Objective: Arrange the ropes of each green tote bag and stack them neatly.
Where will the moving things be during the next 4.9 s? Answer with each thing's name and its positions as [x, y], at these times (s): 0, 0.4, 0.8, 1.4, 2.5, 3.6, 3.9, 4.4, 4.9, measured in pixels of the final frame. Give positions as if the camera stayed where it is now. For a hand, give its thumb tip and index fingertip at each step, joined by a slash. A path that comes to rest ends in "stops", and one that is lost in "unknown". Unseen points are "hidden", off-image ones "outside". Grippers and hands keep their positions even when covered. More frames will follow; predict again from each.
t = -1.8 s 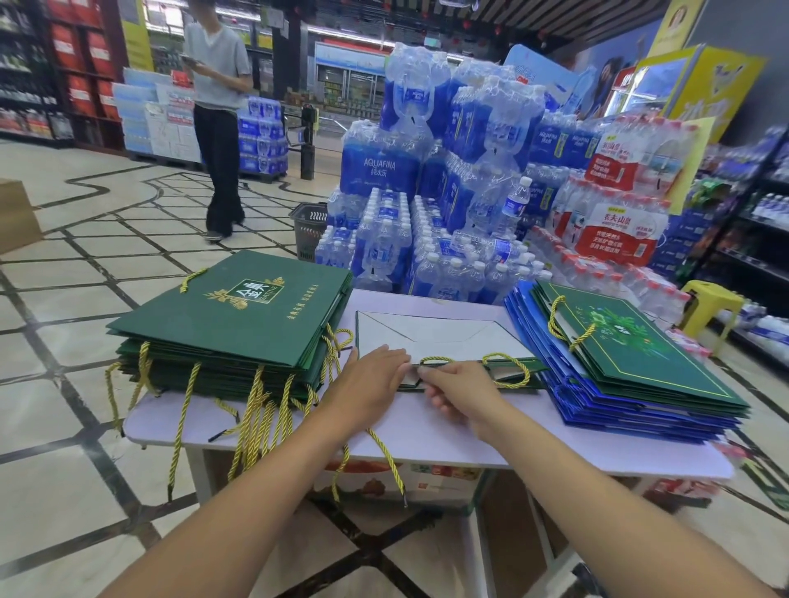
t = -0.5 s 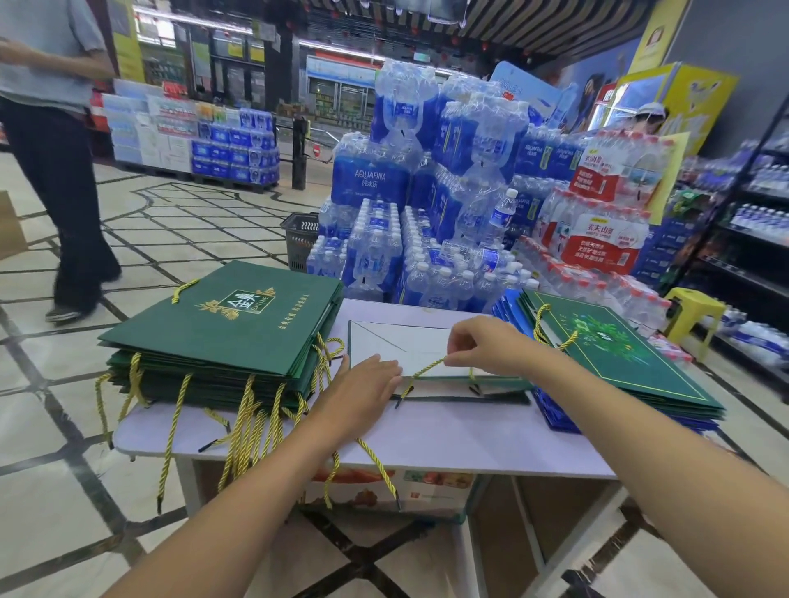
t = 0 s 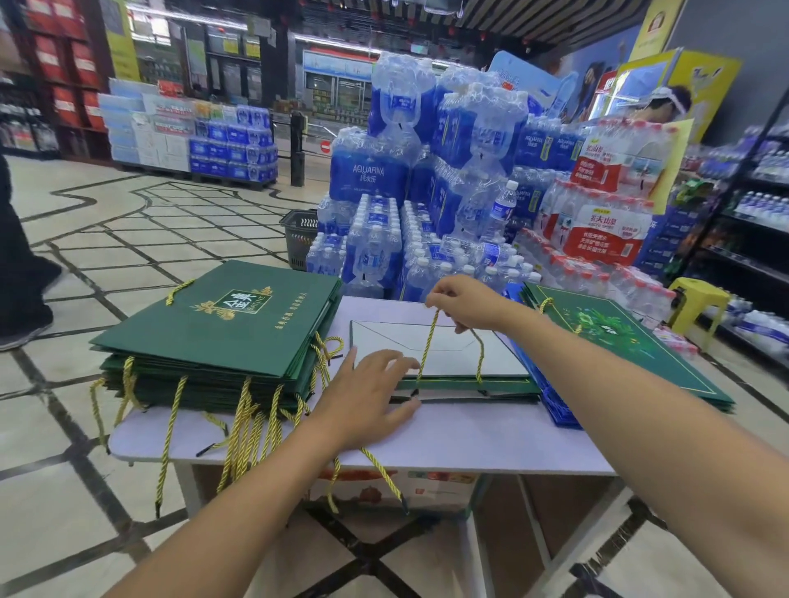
green gift bag with floral print and gold border: [440, 358] [431, 358] [423, 360] [422, 355] [456, 319] [445, 386] [442, 391] [440, 395] [445, 385]
left hand: [418, 398]/[415, 364] [423, 407]/[436, 374] [407, 389]/[417, 377] [418, 397]/[429, 376] [433, 321]/[438, 305] [425, 360]/[445, 345] [467, 348]/[482, 337] [464, 352]/[479, 346] [416, 366]/[401, 327]
right hand: [429, 295]/[431, 307] [416, 313]/[442, 338] [407, 309]/[430, 330] [407, 308]/[428, 328] [486, 338]/[463, 323] [433, 411]/[441, 375] stops

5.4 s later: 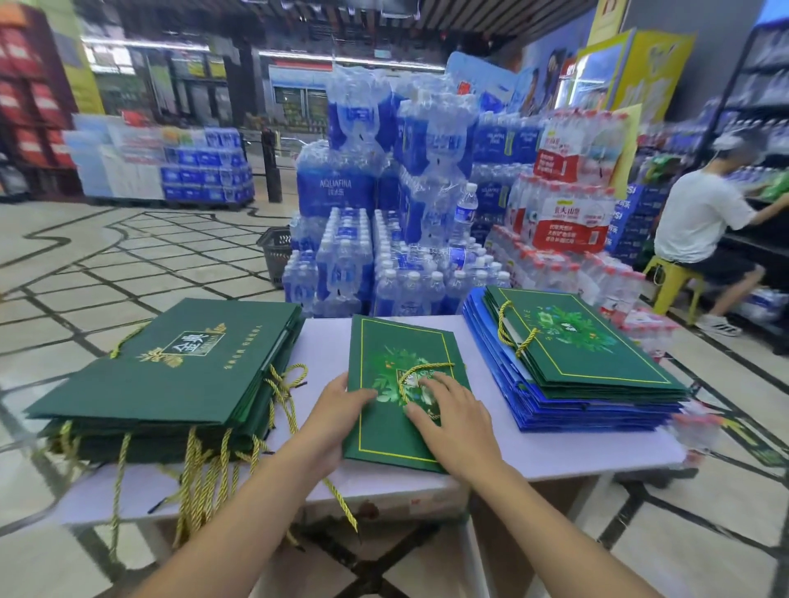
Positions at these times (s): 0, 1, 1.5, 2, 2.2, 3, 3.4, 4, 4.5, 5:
green gift bag with floral print and gold border: [407, 385] [577, 294] [576, 333] stops
green gift bag with gold logo: [179, 355] [179, 355] [179, 355] [179, 355] [193, 355] [341, 343] [410, 375] [388, 382] [399, 369] [400, 367]
left hand: [374, 397]/[378, 380] [558, 307]/[521, 287] [550, 327]/[524, 316] [343, 324]/[342, 294] [244, 348]/[236, 335] [338, 355]/[339, 348] [393, 429]/[391, 398] [342, 381]/[369, 365] [357, 391]/[371, 387] [361, 396]/[366, 384]
right hand: [408, 403]/[419, 376] [617, 304]/[640, 287] [604, 327]/[616, 321] [409, 328]/[410, 309] [336, 354]/[336, 336] [399, 332]/[391, 339] [431, 396]/[432, 376] [394, 395]/[404, 370] [413, 384]/[422, 360] [407, 409]/[411, 411]

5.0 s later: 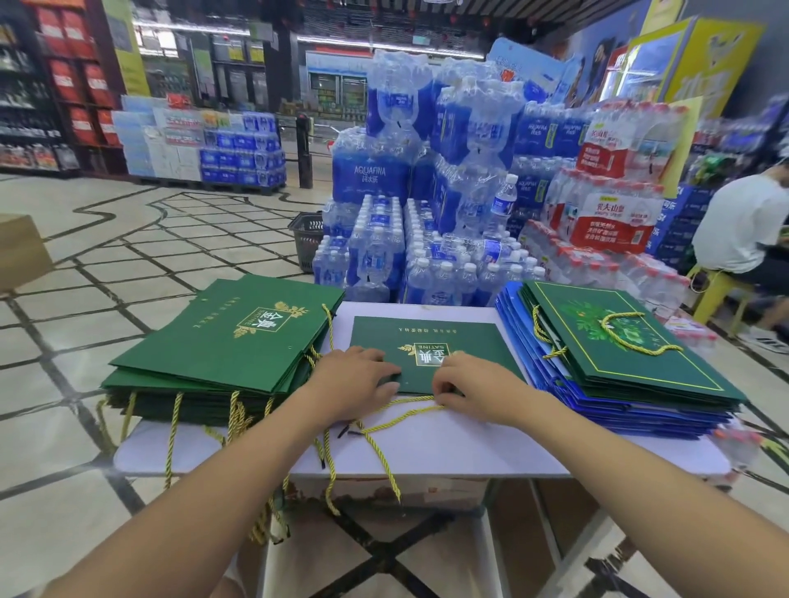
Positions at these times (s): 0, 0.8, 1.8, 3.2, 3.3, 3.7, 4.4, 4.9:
green gift bag with gold logo: [432, 355] [435, 352] [441, 352] [441, 353] [442, 354] [440, 354] [445, 350] [448, 350]
left hand: [394, 380]/[398, 368] [333, 336]/[358, 310] [371, 378]/[394, 388] [397, 377]/[400, 368] [396, 376]/[399, 368] [394, 374]/[399, 371] [387, 360]/[390, 367] [386, 360]/[390, 367]
right hand: [440, 396]/[443, 398] [424, 386]/[420, 361] [403, 407]/[402, 400] [426, 359]/[421, 364] [426, 363]/[422, 367] [418, 361]/[418, 367] [417, 379]/[417, 394] [405, 386]/[399, 395]

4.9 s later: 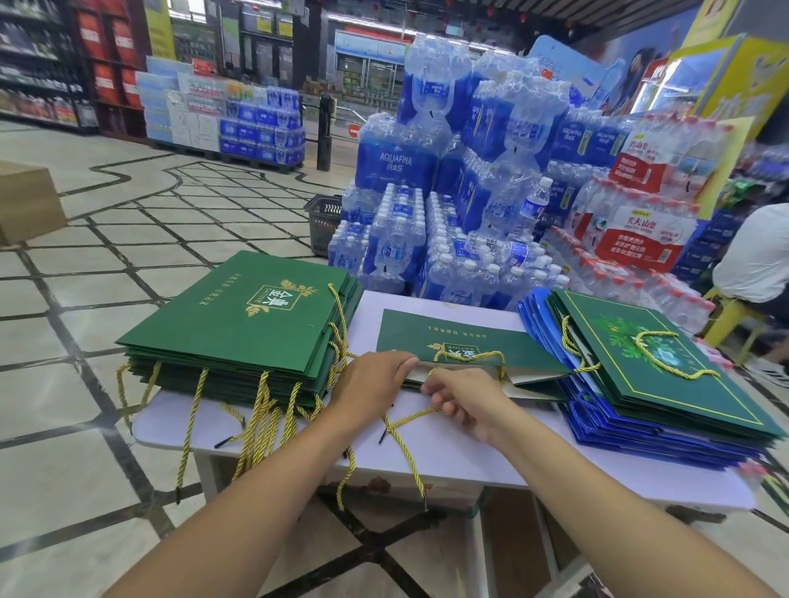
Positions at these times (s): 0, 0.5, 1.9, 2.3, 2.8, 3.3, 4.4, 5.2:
green gift bag with gold logo: [469, 351] [459, 355] [460, 358] [455, 358] [466, 353] [453, 310] [450, 376] [453, 354]
left hand: [411, 356]/[412, 363] [418, 368]/[428, 365] [432, 392]/[448, 378] [429, 389]/[447, 375] [429, 381]/[434, 360] [424, 291]/[401, 246] [460, 412]/[455, 381] [428, 377]/[442, 365]
right hand: [429, 385]/[423, 393] [447, 358]/[432, 350] [433, 310]/[452, 333] [439, 317]/[454, 337] [448, 396]/[446, 375] [481, 304]/[492, 321] [512, 401]/[480, 368] [426, 404]/[448, 409]

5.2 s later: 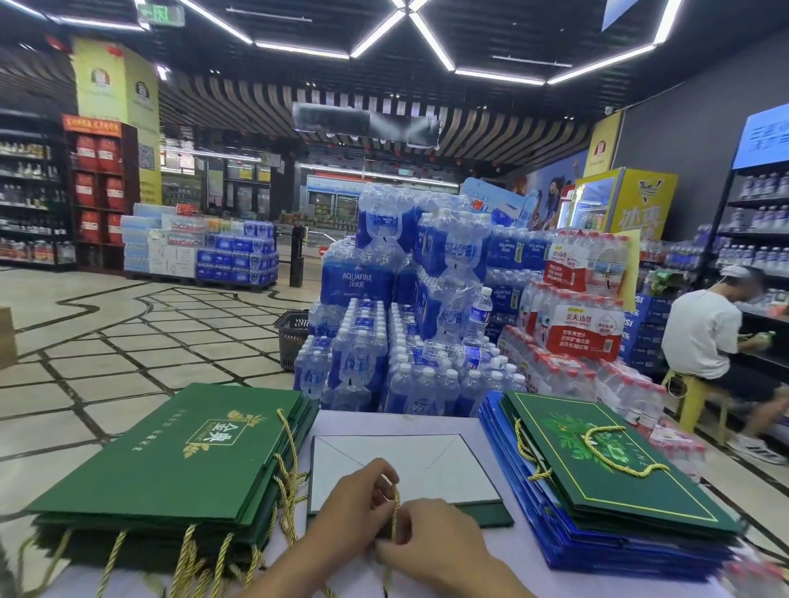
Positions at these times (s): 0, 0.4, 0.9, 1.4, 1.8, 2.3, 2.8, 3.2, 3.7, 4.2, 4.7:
left hand: [382, 507]/[395, 491] [411, 522]/[414, 493] [417, 526]/[421, 494] [416, 526]/[420, 495] [409, 508]/[419, 495] [404, 494]/[416, 489] [401, 495]/[410, 491] [403, 501]/[414, 494] [414, 525]/[422, 506] [417, 532]/[425, 508] [413, 536]/[411, 494]
right hand: [376, 543]/[404, 546] [428, 484]/[431, 487] [447, 494]/[444, 485] [454, 497]/[442, 497] [441, 497]/[428, 491] [458, 491]/[474, 519] [444, 505]/[447, 533] [434, 471]/[446, 494] [437, 466]/[435, 465] [393, 446]/[415, 469] [409, 455]/[421, 485]

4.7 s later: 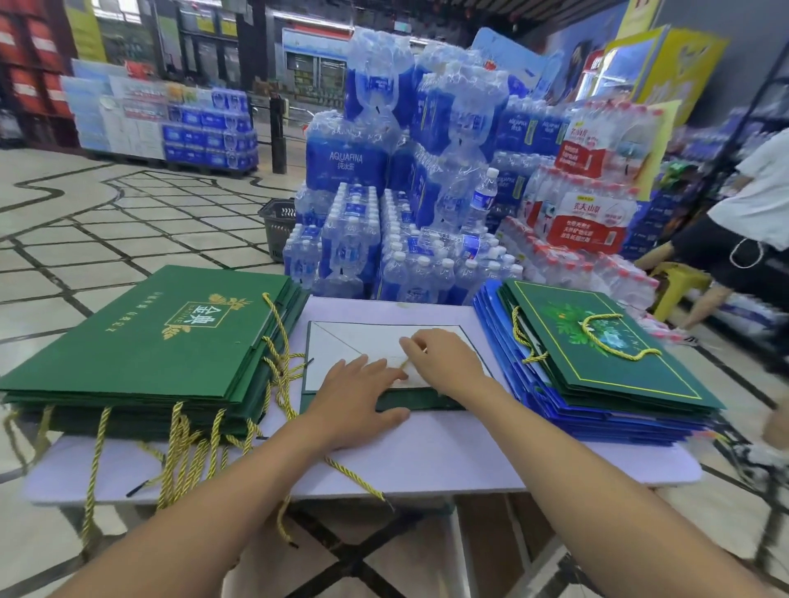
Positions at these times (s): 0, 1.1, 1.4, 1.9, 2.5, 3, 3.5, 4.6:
green gift bag with gold logo: [394, 366] [413, 340] [419, 384] [425, 390] [423, 390] [421, 375] [399, 334] [598, 340]
left hand: [407, 408]/[406, 373] [355, 325]/[370, 336] [377, 350]/[350, 340] [402, 357]/[396, 332] [394, 368]/[376, 332] [373, 376]/[372, 334] [351, 346]/[332, 301] [571, 351]/[556, 340]
right hand: [405, 338]/[416, 364] [430, 341]/[443, 308] [413, 401]/[427, 373] [399, 409]/[415, 367] [399, 409]/[418, 367] [410, 382]/[425, 357] [436, 354]/[451, 337] [641, 360]/[642, 353]

